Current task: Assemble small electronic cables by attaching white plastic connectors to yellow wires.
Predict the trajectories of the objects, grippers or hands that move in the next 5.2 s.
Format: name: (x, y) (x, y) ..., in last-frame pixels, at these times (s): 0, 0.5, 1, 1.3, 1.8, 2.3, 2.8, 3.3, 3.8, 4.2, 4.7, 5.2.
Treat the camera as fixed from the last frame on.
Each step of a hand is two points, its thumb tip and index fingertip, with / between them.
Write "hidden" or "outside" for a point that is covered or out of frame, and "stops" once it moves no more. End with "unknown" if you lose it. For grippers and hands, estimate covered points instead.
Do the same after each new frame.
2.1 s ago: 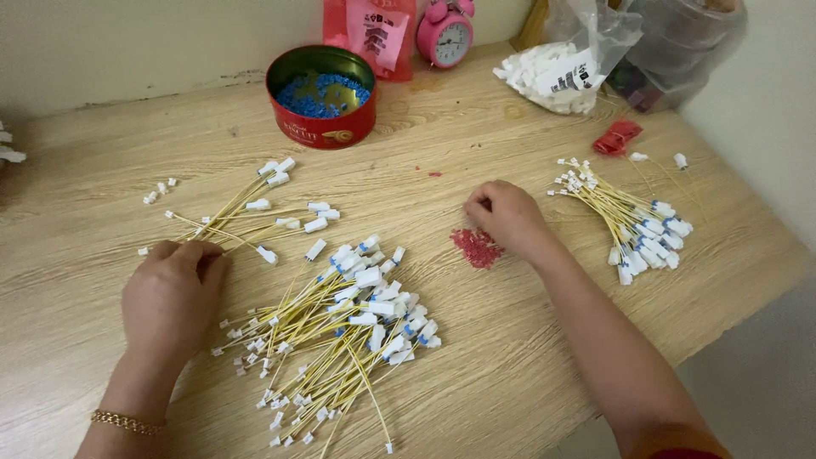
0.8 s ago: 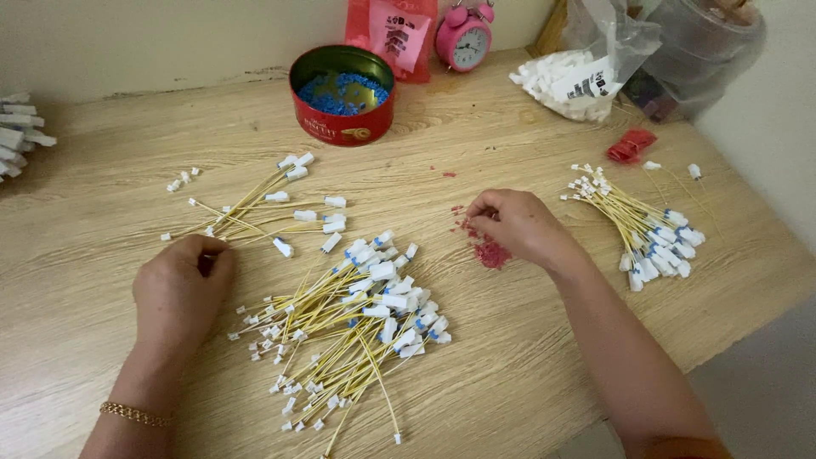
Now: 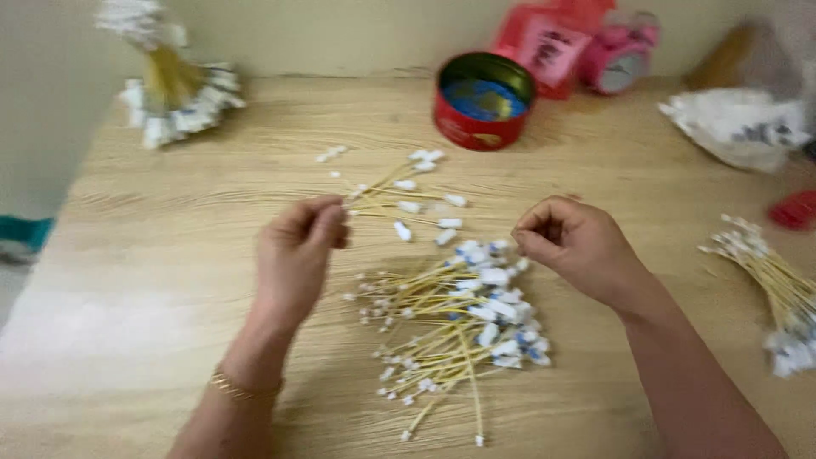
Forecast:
yellow wire with white connectors: (395, 219) (396, 240) (408, 241) (407, 245) (414, 253) (437, 268) (581, 271) (530, 263) (477, 270) hidden hidden hidden
yellow wire with white connectors: hidden hidden hidden hidden hidden hidden (370, 182) (376, 179) (379, 182) (357, 196) (359, 199) (393, 213)
left hand: (335, 210)/(341, 205) (370, 233)/(374, 217) (386, 245)/(385, 224) (386, 247)/(388, 225) (386, 249)/(386, 219) (364, 244)/(373, 221) (354, 201)/(338, 188) (340, 194)/(332, 195) (345, 189)/(337, 186) (319, 207)/(314, 198) (323, 223)/(324, 216) (342, 228)/(348, 219)
right hand: (520, 237)/(521, 238) (400, 243)/(391, 235) (396, 249)/(399, 238) (397, 249)/(398, 243) (407, 253)/(398, 250) (399, 282)/(393, 274) (578, 270)/(569, 258) (525, 272)/(530, 256) (476, 296)/(476, 268) (604, 242)/(604, 238) (571, 238)/(577, 240) (522, 219)/(528, 221)

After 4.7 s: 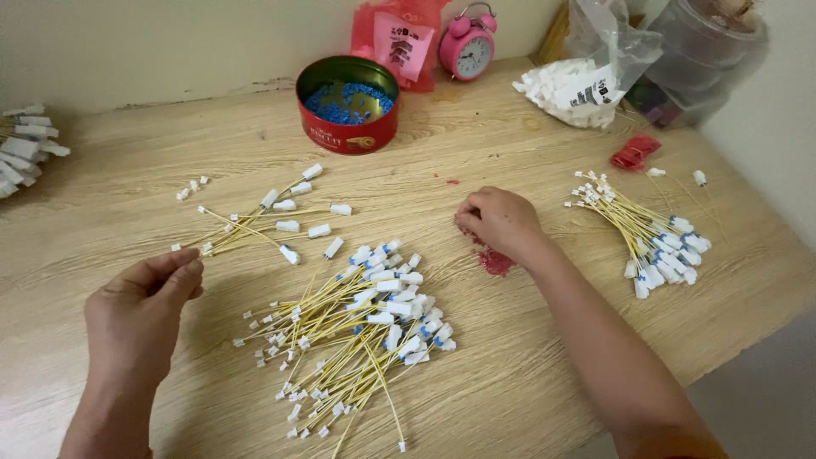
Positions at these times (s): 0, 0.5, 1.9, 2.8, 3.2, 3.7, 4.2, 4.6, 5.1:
yellow wire with white connectors: (231, 231) (266, 239) (287, 280) (296, 284) (304, 288) (304, 288) (304, 288) hidden hidden
yellow wire with white connectors: (250, 229) (250, 229) (250, 229) (250, 229) (250, 229) (244, 232) (234, 235) (262, 280) (287, 274)
left hand: (193, 266)/(194, 258) (211, 269)/(218, 256) (265, 289)/(258, 262) (269, 294)/(268, 273) (229, 286)/(230, 285) (196, 221)/(197, 218) (166, 234)/(160, 231) (199, 301)/(202, 291) (230, 304)/(233, 296)
right hand: (458, 220)/(464, 220) (401, 215)/(408, 216) (276, 285)/(273, 279) (283, 292)/(277, 291) (393, 257)/(387, 245) (517, 235)/(517, 226) (458, 237)/(470, 232) (457, 225)/(467, 227) (441, 218)/(442, 217)

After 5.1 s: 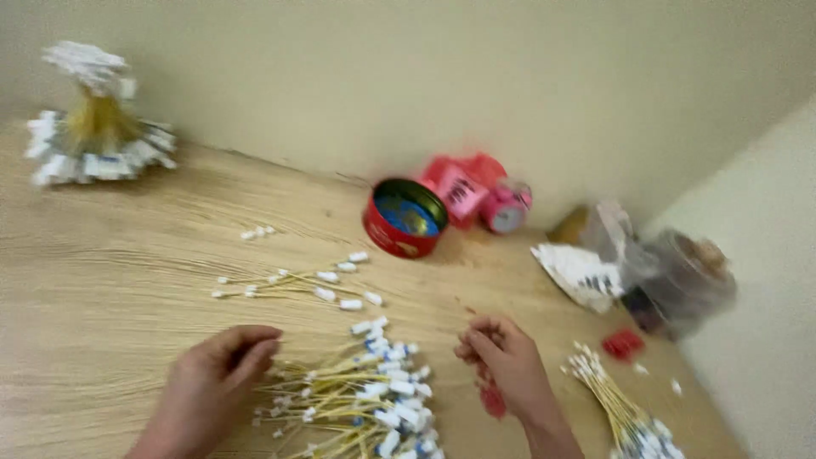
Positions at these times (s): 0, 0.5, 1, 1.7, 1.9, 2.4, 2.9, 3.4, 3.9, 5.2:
yellow wire with white connectors: (325, 337) (321, 329) (331, 317) (337, 323) (335, 323) (359, 327) (360, 328) (361, 331) (359, 330) (362, 338)
left hand: (272, 345)/(274, 339) (279, 342)/(285, 331) (317, 318)/(325, 311) (314, 320)/(321, 313) (314, 319)/(314, 309) (328, 330)/(325, 309) (327, 333)/(326, 310) (324, 332)/(324, 308) (325, 332)/(327, 310) (327, 341)/(329, 314)
right hand: (471, 335)/(472, 334) (394, 295)/(379, 292) (359, 315)/(349, 305) (362, 315)/(352, 310) (367, 313)/(355, 306) (342, 336)/(338, 325) (343, 333)/(342, 327) (340, 337)/(342, 333) (342, 338)/(340, 327) (351, 345)/(342, 339)

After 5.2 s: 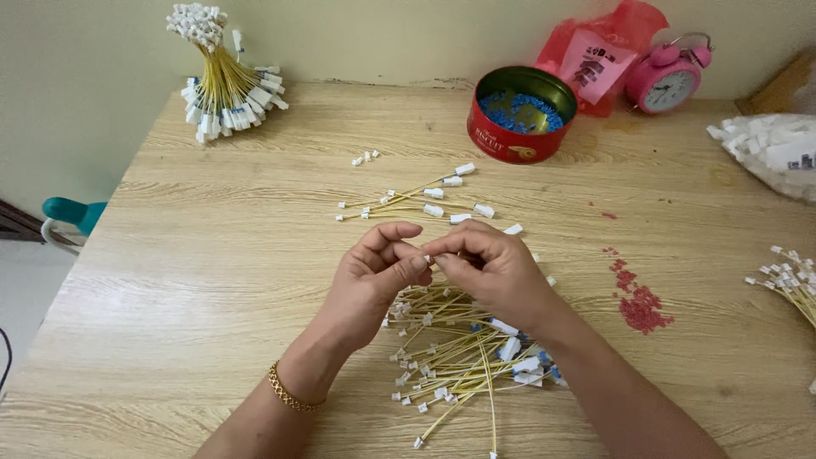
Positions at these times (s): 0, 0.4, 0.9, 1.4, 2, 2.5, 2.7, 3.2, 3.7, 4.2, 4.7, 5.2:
yellow wire with white connectors: (413, 215) (413, 215) (413, 215) (418, 207) (432, 222) (420, 238) (417, 244) (433, 248) (437, 252) (439, 255) (461, 253) (449, 261)
left hand: (416, 258)/(417, 233) (411, 284)/(415, 258) (401, 199)/(399, 182) (399, 197)/(394, 191) (386, 215)/(391, 214) (389, 242)/(396, 234) (388, 242)/(398, 232) (399, 247)/(398, 228) (405, 253)/(406, 234) (406, 256)/(407, 235) (422, 267)/(423, 246) (377, 268)/(374, 262)
right hand: (441, 262)/(431, 256) (429, 282)/(414, 278) (642, 244)/(630, 230) (625, 255)/(628, 248) (596, 234)/(601, 236) (433, 242)/(426, 228) (416, 250)/(410, 240) (414, 252)/(413, 243) (417, 259)/(416, 252) (420, 261)/(418, 255) (436, 266)/(428, 261) (490, 261)/(485, 251)

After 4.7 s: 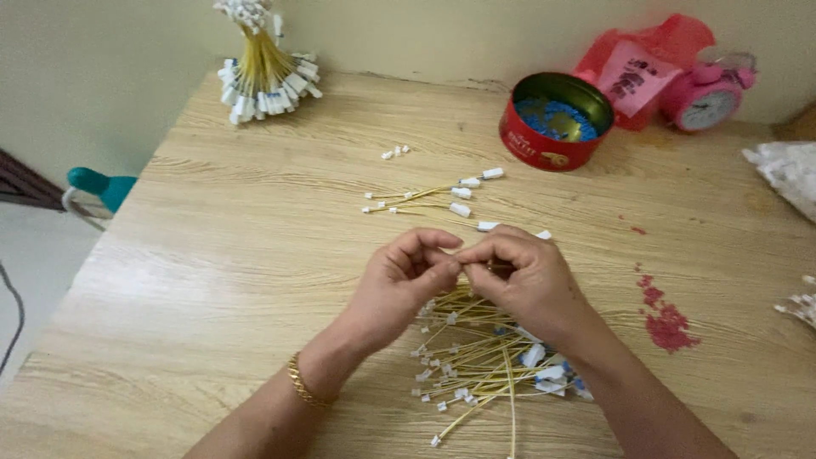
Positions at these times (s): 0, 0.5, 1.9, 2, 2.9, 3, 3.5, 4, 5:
yellow wire with white connectors: (450, 185) (450, 185) (449, 251) (455, 249) (458, 248) (461, 248) (468, 254) (467, 256) (493, 256)
left hand: (453, 267)/(456, 246) (405, 264)/(402, 258) (404, 235)/(406, 229) (405, 235)/(409, 232) (421, 250)/(425, 233) (424, 251)/(426, 233) (431, 258)/(433, 235) (429, 256)/(430, 230) (382, 212)/(377, 202)
right hand: (468, 267)/(460, 262) (521, 268)/(516, 258) (636, 255)/(643, 263) (615, 242)/(623, 250) (441, 255)/(434, 245) (442, 254)/(435, 244) (440, 260)/(443, 254) (449, 262)/(441, 255) (619, 266)/(615, 255)

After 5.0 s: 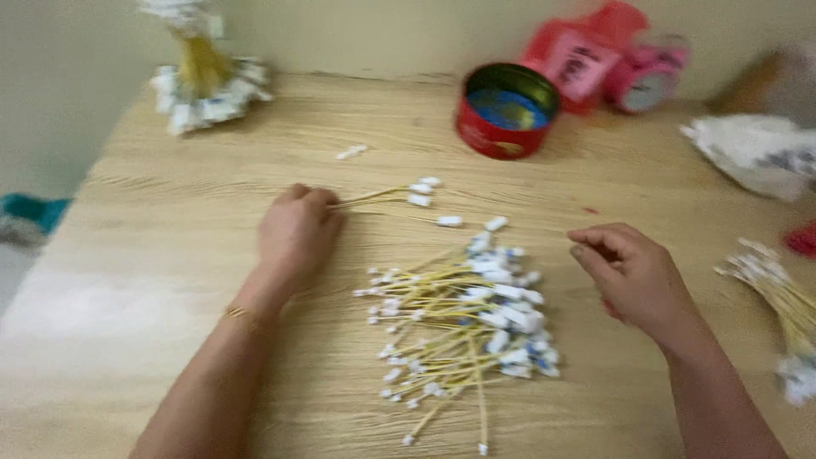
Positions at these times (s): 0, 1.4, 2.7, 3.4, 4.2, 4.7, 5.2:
yellow wire with white connectors: (395, 217) (414, 253) (428, 249) (428, 252) (424, 262) stops
yellow wire with white connectors: (374, 200) (374, 200) (374, 200) (374, 200) (374, 200) (371, 201) (349, 207)
left hand: (339, 215)/(334, 205) (364, 254)/(370, 247) (380, 256)/(380, 236) (382, 257)/(383, 236) (384, 274)/(389, 250) (330, 212)/(317, 210) (300, 214)/(297, 218)
right hand: (571, 248)/(567, 238) (579, 231)/(589, 233) (397, 260)/(394, 249) (396, 262)/(395, 258) (395, 279)/(392, 274) (600, 246)/(596, 240) (630, 279)/(615, 274)

